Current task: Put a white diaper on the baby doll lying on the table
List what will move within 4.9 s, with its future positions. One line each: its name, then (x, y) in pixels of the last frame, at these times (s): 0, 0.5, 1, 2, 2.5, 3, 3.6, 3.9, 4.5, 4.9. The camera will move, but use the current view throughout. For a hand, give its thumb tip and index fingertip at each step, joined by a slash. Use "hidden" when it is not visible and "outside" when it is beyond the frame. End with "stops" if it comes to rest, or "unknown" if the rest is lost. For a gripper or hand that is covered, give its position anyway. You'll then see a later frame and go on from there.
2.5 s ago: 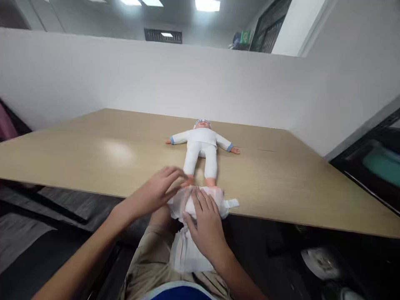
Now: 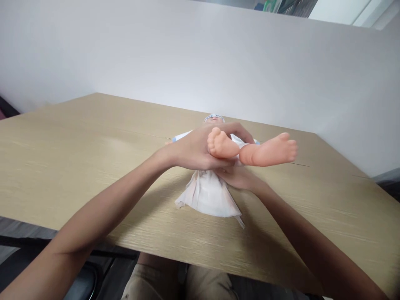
baby doll in white outfit: (228, 146) (217, 155) (213, 157) stops
white diaper: (212, 222) (213, 200) (213, 200) (212, 186) (215, 154) (216, 166) (215, 172) stops
left hand: (235, 161)/(251, 147) (221, 190)/(232, 174) (174, 195)/(193, 196) (193, 188)/(194, 185) (204, 134)/(202, 136) (204, 144)/(200, 145) (241, 163)/(235, 158) (240, 169)/(233, 159) (239, 173)/(235, 157) (235, 171)/(234, 158)

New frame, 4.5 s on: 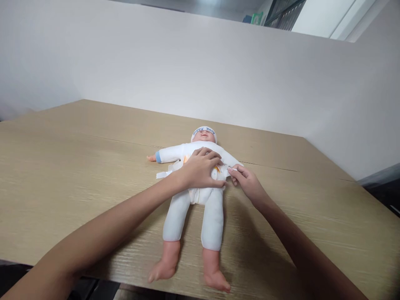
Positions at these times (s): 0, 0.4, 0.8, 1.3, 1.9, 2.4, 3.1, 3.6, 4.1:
white diaper: (200, 184) (200, 185) (204, 184) (197, 179) (190, 179) (193, 182) (194, 179) (193, 181) (197, 180)
left hand: (226, 184)/(223, 167) (223, 182)/(222, 167) (216, 169)/(218, 153) (176, 166)/(176, 163) (173, 160)/(164, 170) (188, 150)/(190, 165) (185, 159)/(185, 156) (180, 158)/(178, 155) (186, 203)/(180, 202)
right hand: (227, 168)/(233, 177) (219, 170)/(219, 168) (223, 183)/(213, 166) (216, 168)/(206, 162) (183, 167)/(184, 161) (187, 158)/(185, 150) (192, 162)/(184, 152) (199, 165)/(190, 157) (205, 204)/(208, 203)

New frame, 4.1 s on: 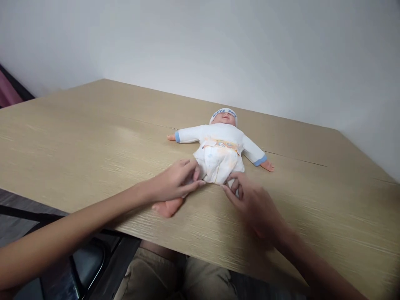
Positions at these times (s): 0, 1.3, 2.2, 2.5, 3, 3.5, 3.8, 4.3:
left hand: (205, 184)/(198, 182) (210, 166)/(200, 165) (212, 170)/(209, 170) (211, 167)/(211, 165) (209, 164)/(207, 167) (204, 161)/(205, 163) (201, 155)/(199, 150) (216, 144)/(212, 143)
right hand: (223, 187)/(226, 186) (224, 180)/(230, 174) (227, 176)/(227, 177) (226, 177)/(226, 179) (229, 175)/(230, 178) (239, 173)/(237, 176) (254, 159)/(255, 164) (234, 145)/(237, 149)

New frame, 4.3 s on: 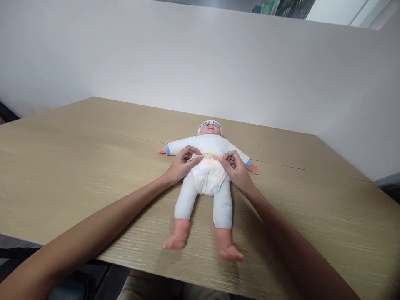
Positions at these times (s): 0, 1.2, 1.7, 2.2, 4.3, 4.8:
baby doll in white outfit: (209, 160) outside outside outside outside outside
white diaper: (208, 173) outside outside outside hidden outside
left hand: (203, 158)/(200, 156) outside outside outside outside unknown
right hand: (219, 157)/(224, 160) (272, 265)/(256, 223) outside outside unknown

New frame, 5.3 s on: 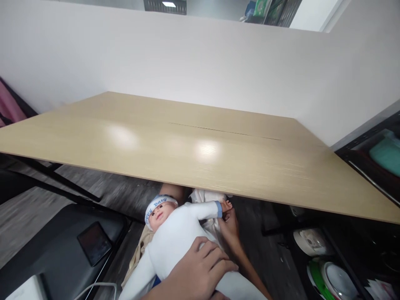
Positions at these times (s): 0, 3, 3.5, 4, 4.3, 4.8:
baby doll in white outfit: (189, 254) (189, 259) (190, 256) (190, 255) (190, 254) (187, 262)
white diaper: (209, 212) hidden hidden (211, 219) (207, 200) (207, 200)
left hand: (232, 298)/(236, 266) (234, 299)/(239, 265) outside/(237, 268) outside/(236, 266) (236, 296)/(236, 270) (151, 272)/(148, 258)

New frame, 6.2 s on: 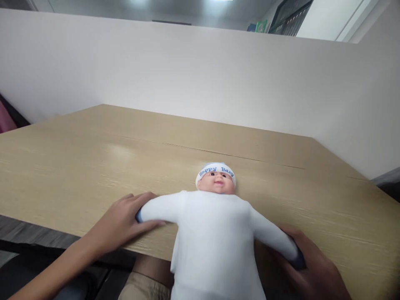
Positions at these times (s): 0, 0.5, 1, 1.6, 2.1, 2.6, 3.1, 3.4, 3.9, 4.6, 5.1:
baby doll in white outfit: (216, 262) (212, 186) (211, 157) (211, 151) stops
white diaper: (211, 287) (211, 287) (211, 287) (211, 287) (211, 287) (211, 287) (211, 287) outside outside outside outside
left hand: (162, 219)/(158, 205) (180, 165)/(170, 160) (187, 145)/(176, 141) (185, 142)/(178, 137) (181, 144)/(176, 137) (172, 145)/(174, 138) (171, 190)/(171, 176) outside outside outside/(197, 298) outside/(193, 285)
right hand: (273, 244)/(272, 230) (242, 174)/(246, 171) (236, 151)/(240, 149) (238, 153)/(240, 145) (239, 155)/(244, 147) (246, 158)/(251, 153) (246, 194)/(249, 180) outside/(239, 297) outside outside outside

